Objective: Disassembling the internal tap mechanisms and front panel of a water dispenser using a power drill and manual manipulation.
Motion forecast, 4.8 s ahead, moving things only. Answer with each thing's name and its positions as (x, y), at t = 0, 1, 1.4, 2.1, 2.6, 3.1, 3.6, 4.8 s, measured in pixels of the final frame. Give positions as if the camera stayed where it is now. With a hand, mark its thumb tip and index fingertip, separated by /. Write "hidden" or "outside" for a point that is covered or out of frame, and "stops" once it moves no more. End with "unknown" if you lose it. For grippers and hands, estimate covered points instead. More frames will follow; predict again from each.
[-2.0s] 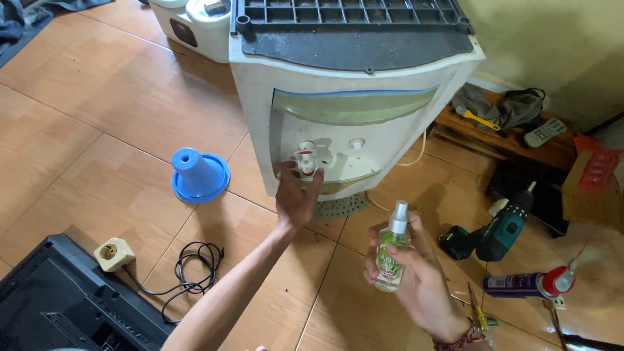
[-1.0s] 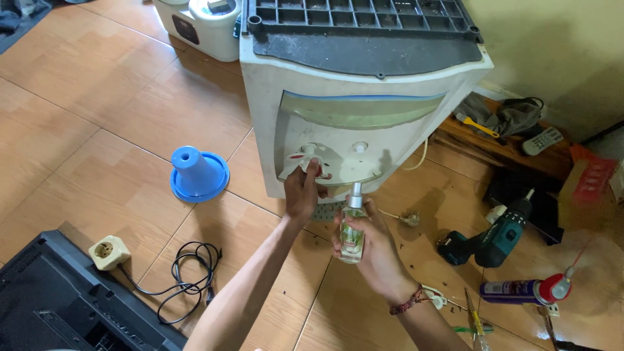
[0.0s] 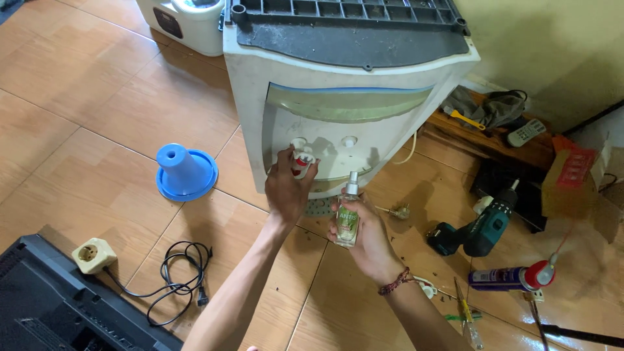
small clear spray bottle with green label: (348, 214) (348, 217) (339, 212) (340, 210) (362, 218) (367, 234) stops
left hand: (318, 163)/(294, 151) (307, 163)/(291, 145) (312, 153)/(296, 150) (292, 168)/(268, 157) (300, 167)/(312, 160) (307, 169)/(317, 157) (314, 161)/(300, 151) (280, 166)/(285, 159)
right hand: (346, 201)/(345, 191) (345, 204)/(342, 194) (335, 199)/(334, 190) (337, 197)/(337, 189) (349, 223)/(355, 210) (365, 231)/(372, 210) (325, 193)/(338, 166) (292, 161)/(301, 154)

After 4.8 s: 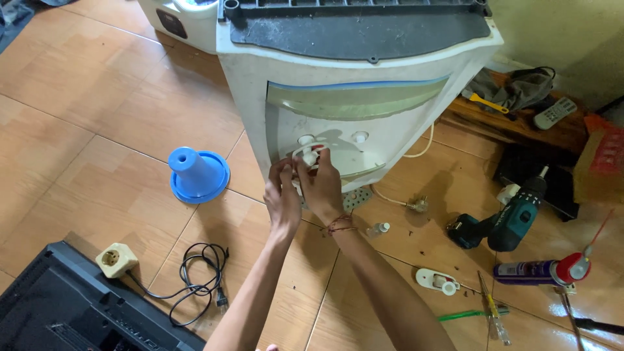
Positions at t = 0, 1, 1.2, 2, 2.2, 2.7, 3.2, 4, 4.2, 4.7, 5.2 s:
left hand: (286, 167)/(292, 159) (294, 180)/(296, 172) (295, 179)/(297, 171) (282, 181)/(287, 181) (282, 181)/(290, 178) (280, 177)/(289, 179) (284, 182)/(291, 176) (284, 183)/(291, 177) (284, 183)/(292, 177) (279, 180)/(287, 181) (277, 182)/(286, 182)
right hand: (299, 162)/(308, 154) (313, 175)/(299, 152) (305, 172)/(329, 146) (299, 169)/(307, 159) (303, 172)/(310, 158) (321, 155)/(301, 176) (303, 167)/(317, 157) (305, 175)/(313, 162) (304, 168)/(319, 172) (321, 153)/(303, 174) (303, 168)/(318, 158)

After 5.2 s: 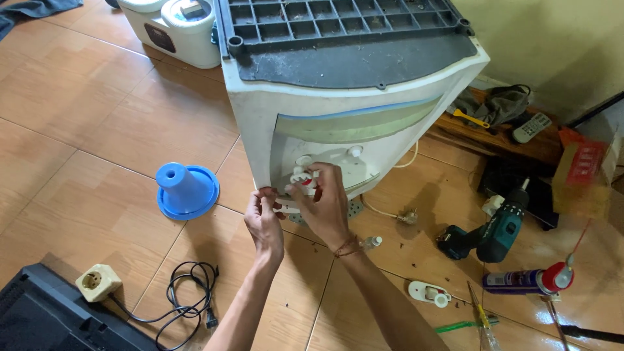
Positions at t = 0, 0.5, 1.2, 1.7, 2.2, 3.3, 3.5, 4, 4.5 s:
left hand: (267, 195)/(277, 194) (271, 193)/(280, 198) (273, 197)/(281, 201) (272, 194)/(281, 199) (271, 195)/(281, 198) (279, 196)/(282, 195) (286, 190)/(286, 180) (280, 190)/(283, 180) (282, 185)/(282, 171)
right hand: (295, 181)/(310, 169) (317, 165)/(295, 186) (294, 182)/(310, 183) (316, 167)/(294, 185) (297, 182)/(311, 170) (306, 171)/(304, 185) (300, 171)/(302, 181) (283, 179)/(300, 167) (296, 174)/(297, 164)

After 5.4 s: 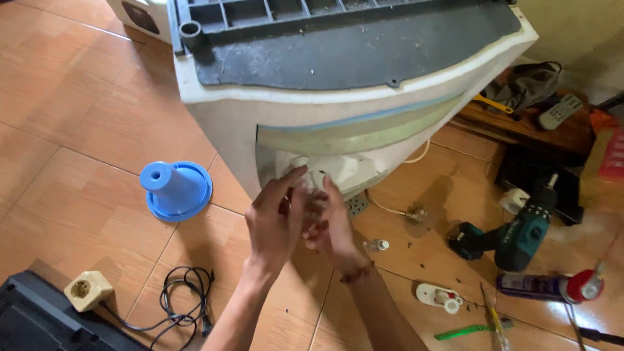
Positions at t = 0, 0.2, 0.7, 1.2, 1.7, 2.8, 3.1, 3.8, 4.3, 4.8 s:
white dispenser tap with red lever: (312, 182) (306, 190) (311, 181) (311, 188) (298, 190) (301, 189) (300, 188) (307, 191) (299, 186) (300, 189)
left hand: (300, 187)/(299, 168) (295, 189)/(302, 179) (306, 226)/(302, 211) (295, 216)/(295, 183) (289, 227)/(288, 206) (295, 230)/(293, 208) (287, 223)/(279, 198) (294, 200)/(294, 187) (303, 207)/(310, 205) (281, 205)/(279, 175)
right hand: (325, 177)/(308, 197) (311, 175)/(288, 193) (307, 199)/(298, 180) (321, 185)/(299, 202) (305, 207)/(290, 184) (301, 198)/(300, 184) (308, 203)/(293, 189) (305, 184)/(302, 194) (304, 205)/(277, 183) (321, 181)/(305, 193)

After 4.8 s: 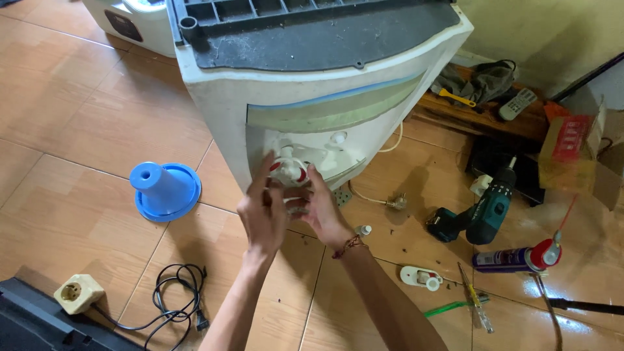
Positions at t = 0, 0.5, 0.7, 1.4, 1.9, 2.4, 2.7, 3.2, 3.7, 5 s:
left hand: (272, 183)/(270, 155) (285, 213)/(281, 190) (275, 199)/(269, 176) (278, 200)/(281, 190) (277, 187)/(276, 157) (282, 210)/(279, 189) (276, 195)/(275, 164) (270, 207)/(279, 180) (278, 194)/(272, 158) (278, 196)/(269, 164)
right hand: (308, 163)/(293, 177) (296, 181)/(285, 169) (287, 180)/(291, 158) (288, 179)/(295, 169) (299, 178)/(291, 198) (289, 172)/(283, 165) (290, 180)/(297, 188) (294, 174)/(294, 170) (300, 165)/(280, 188) (301, 176)/(295, 158)

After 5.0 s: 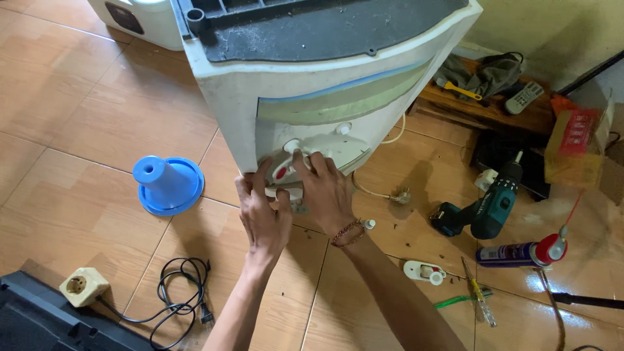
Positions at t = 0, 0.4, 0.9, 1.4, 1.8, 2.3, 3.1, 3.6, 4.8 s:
white dispenser tap with red lever: (289, 169) (289, 164) (284, 169) (299, 160) (296, 165) (307, 163) (295, 162) (291, 162) (326, 191)
left hand: (279, 191)/(269, 159) (275, 187)/(264, 156) (275, 190)/(267, 159) (277, 187)/(278, 171) (278, 187)/(277, 181) (282, 178)/(280, 178) (271, 173)/(282, 175) (284, 171)/(290, 179) (313, 192)/(312, 189)
right hand: (303, 170)/(296, 152) (308, 161)/(299, 171) (297, 175)/(281, 161) (288, 160)/(294, 161) (297, 167)/(288, 164) (291, 172)/(318, 155) (287, 168)/(302, 173) (295, 160)/(302, 170) (335, 200)/(336, 167)

